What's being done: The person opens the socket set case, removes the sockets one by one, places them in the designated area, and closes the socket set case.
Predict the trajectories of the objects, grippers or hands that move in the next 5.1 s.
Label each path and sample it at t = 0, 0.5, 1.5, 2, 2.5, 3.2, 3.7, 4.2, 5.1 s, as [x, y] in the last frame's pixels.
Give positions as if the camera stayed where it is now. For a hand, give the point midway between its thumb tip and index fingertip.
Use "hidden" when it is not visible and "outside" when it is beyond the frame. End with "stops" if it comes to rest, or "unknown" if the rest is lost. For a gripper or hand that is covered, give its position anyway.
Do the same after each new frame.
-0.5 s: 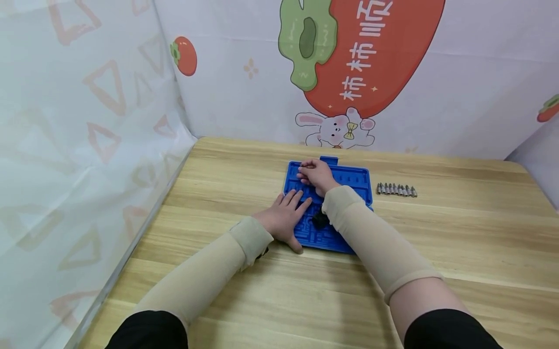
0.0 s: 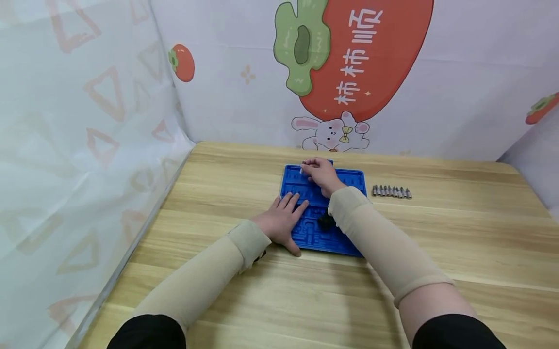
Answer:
small silver socket: [301, 171] [319, 172] [362, 173] [385, 172] [415, 180] [422, 192] stops
right hand: [303, 164] [320, 167] [362, 165] [386, 166] [416, 174] [422, 190] [421, 191] [419, 192] [418, 185]

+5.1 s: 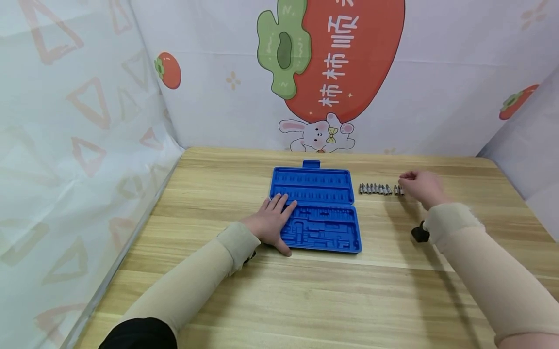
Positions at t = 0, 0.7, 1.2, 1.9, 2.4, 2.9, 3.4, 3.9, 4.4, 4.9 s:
blue plastic socket set case: [314, 207] [314, 207] [312, 205] [311, 199] [311, 192] [312, 197] [312, 203] [311, 206] stops
right hand: [401, 181] [355, 221] [355, 221] [353, 214] [353, 205] [352, 202] [357, 197] [353, 198] [328, 211] [315, 219]

